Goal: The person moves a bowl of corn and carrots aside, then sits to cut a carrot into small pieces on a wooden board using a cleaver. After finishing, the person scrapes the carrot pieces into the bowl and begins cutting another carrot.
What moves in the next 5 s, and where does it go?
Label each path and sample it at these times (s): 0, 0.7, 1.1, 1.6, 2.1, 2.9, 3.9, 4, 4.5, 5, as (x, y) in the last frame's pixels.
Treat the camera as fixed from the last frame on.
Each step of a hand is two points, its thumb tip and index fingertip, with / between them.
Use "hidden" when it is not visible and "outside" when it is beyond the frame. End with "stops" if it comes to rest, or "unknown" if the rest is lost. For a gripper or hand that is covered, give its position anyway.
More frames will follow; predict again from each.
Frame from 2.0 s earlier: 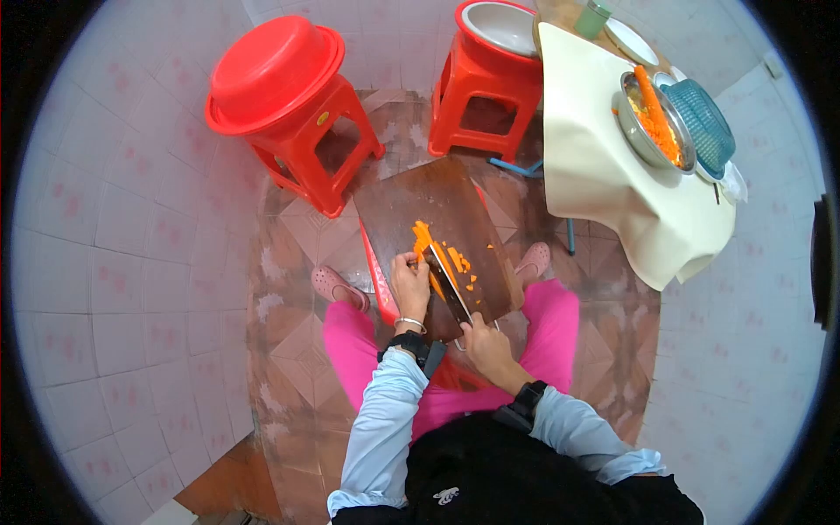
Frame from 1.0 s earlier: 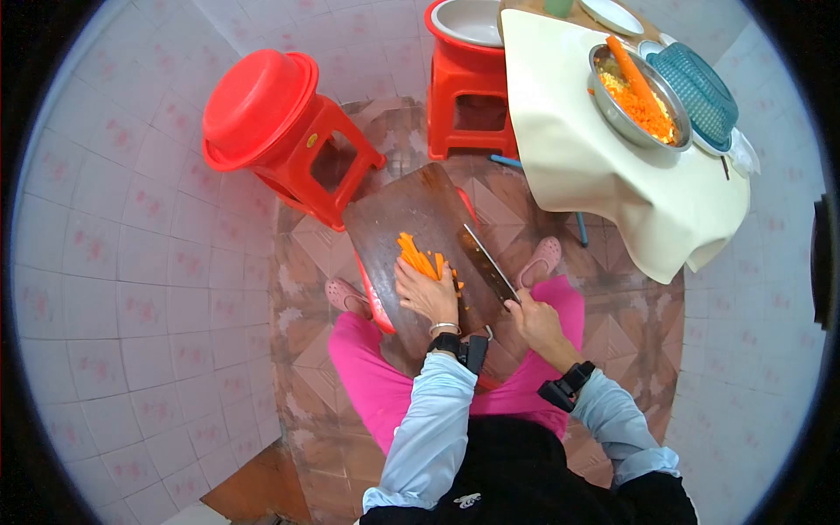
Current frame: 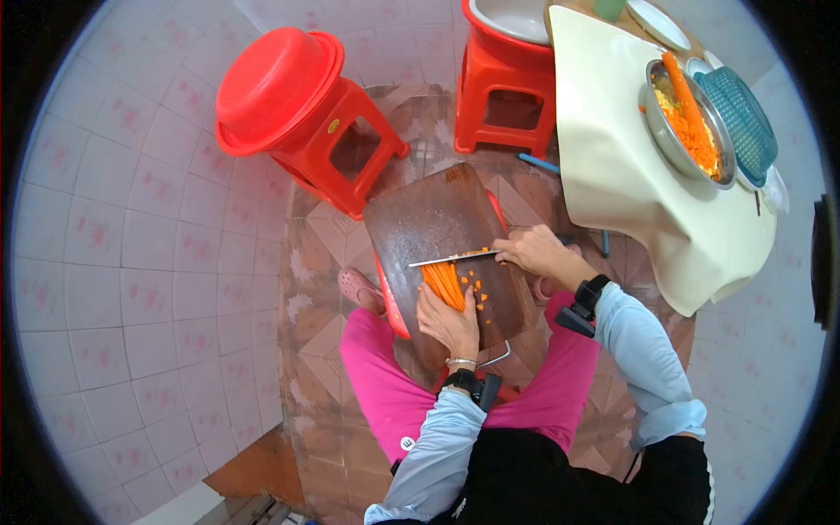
steel cleaver: (454, 259) (453, 260) (467, 274) (461, 266) (457, 261) (456, 258) (451, 250) (454, 255) (454, 255) (443, 248)
bundle of carrot strips: (444, 285) (453, 284) (430, 297) (427, 300) (424, 300) stops
left hand: (469, 292)/(422, 284) (464, 295)/(437, 279) (447, 304)/(443, 273) (459, 299)/(442, 273) (453, 294)/(444, 278) stops
right hand: (497, 259)/(500, 249) (497, 269)/(505, 260) (497, 313)/(508, 308) (485, 312)/(492, 305) (481, 307)/(490, 304) (477, 304)/(487, 306) (475, 292)/(485, 294) (477, 302)/(488, 302) (476, 298)/(486, 298) (465, 291)/(475, 292)

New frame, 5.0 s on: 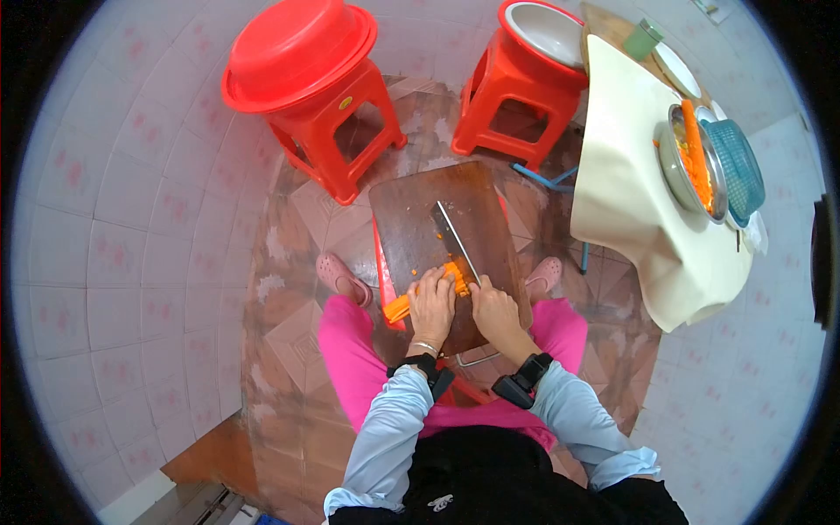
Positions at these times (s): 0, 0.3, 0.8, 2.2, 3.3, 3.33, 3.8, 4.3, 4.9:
steel cleaver: (454, 241) (465, 250) (462, 251) (454, 253) (459, 265) (458, 266) (460, 263) (454, 253) (450, 254)
right hand: (473, 287)/(481, 289) (485, 299)/(493, 300) (481, 294)/(490, 296) (468, 295)/(479, 297) (479, 310)/(489, 308) (478, 308)/(488, 307) (481, 310)/(490, 310) (474, 298)/(483, 299) (470, 298)/(479, 297)

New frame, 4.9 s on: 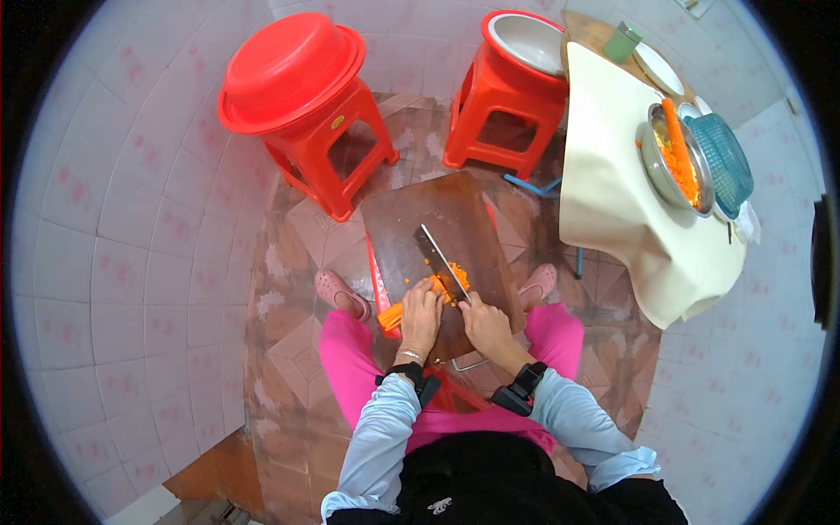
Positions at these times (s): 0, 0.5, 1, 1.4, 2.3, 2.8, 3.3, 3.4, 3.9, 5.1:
steel cleaver: (441, 264) (440, 275) (444, 268) (447, 281) (445, 282) (441, 277) (437, 272) (439, 279) (432, 277) (429, 273)
left hand: (442, 299)/(436, 292) (441, 299)/(435, 292) (440, 309)/(427, 289) (432, 308)/(427, 297) (431, 307)/(426, 300) (430, 307)/(426, 300) stops
right hand: (463, 305)/(471, 305) (461, 316)/(470, 315) (470, 311)/(479, 310) (472, 324)/(480, 319) (467, 322)/(477, 320) (466, 319)/(477, 318) (461, 314)/(471, 312) (464, 319)/(474, 318) (458, 317)/(468, 315) (454, 314)/(463, 312)

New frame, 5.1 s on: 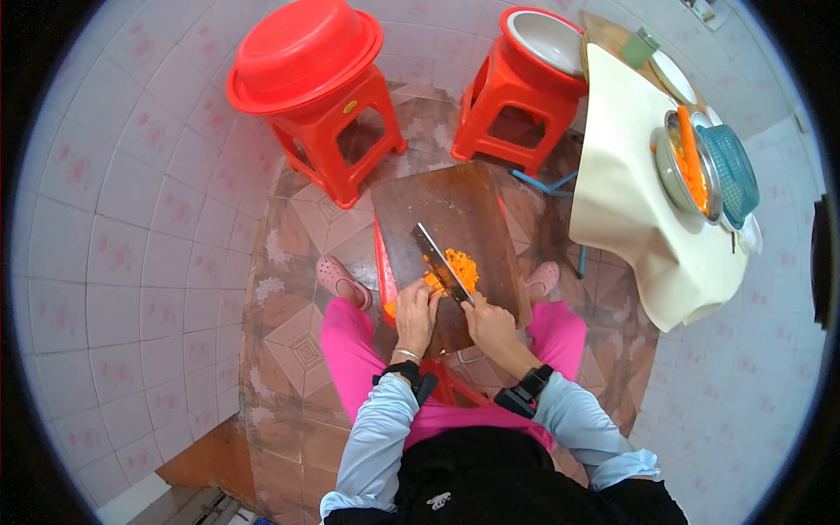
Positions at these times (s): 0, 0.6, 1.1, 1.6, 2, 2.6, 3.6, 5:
steel cleaver: (441, 264) (434, 263) (436, 270) (439, 272) (431, 264) (436, 279) (426, 269) (422, 266)
left hand: (437, 295)/(429, 288) (436, 296)/(431, 291) (437, 296)/(431, 291) (432, 297)/(430, 291) (433, 297)/(430, 292) (420, 304)/(416, 292) stops
right hand: (464, 307)/(473, 305) (459, 305)/(468, 302) (459, 311)/(468, 309) (465, 315)/(474, 313) (455, 305)/(464, 305) (462, 321)/(471, 321) (450, 309)/(460, 309) (444, 307)/(453, 308)

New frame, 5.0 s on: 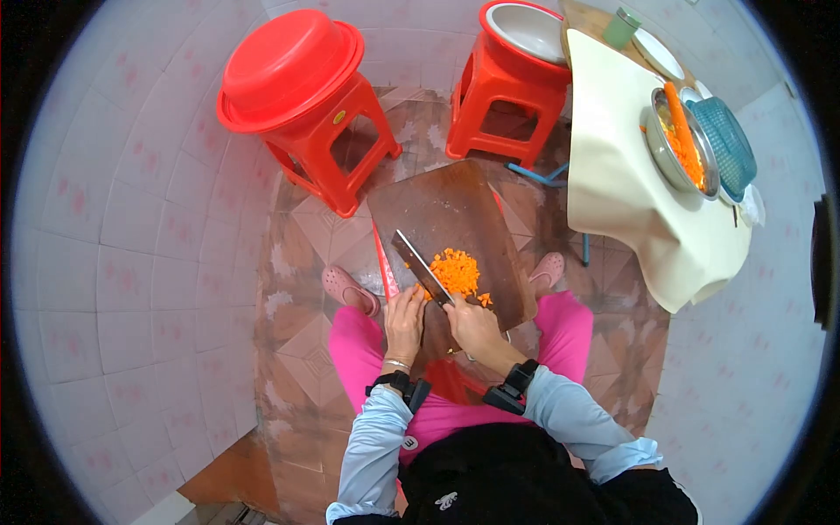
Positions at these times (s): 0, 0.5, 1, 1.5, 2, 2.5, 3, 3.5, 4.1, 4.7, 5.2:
steel cleaver: (421, 268) (448, 259) (442, 264) (442, 265) (441, 265) (441, 261) (429, 265) (428, 267) (422, 267) stops
bundle of carrot strips: (412, 295) (433, 286) (432, 287) (431, 287) (430, 289) (431, 290) (429, 291) (426, 290) stops
left hand: (423, 303)/(419, 292) (443, 294)/(438, 280) (435, 298)/(431, 288) (434, 298)/(431, 290) (434, 298)/(431, 290) (436, 301)/(430, 287) (431, 300)/(428, 296) (430, 301)/(426, 296) stops
right hand: (447, 307)/(456, 307) (472, 301)/(481, 300) (465, 306)/(475, 304) (467, 308)/(477, 305) (466, 305)/(476, 303) (466, 301)/(476, 301) (453, 307)/(464, 306) (453, 307)/(464, 307) (450, 307)/(460, 308) (445, 305)/(455, 305) (444, 304)/(454, 303)

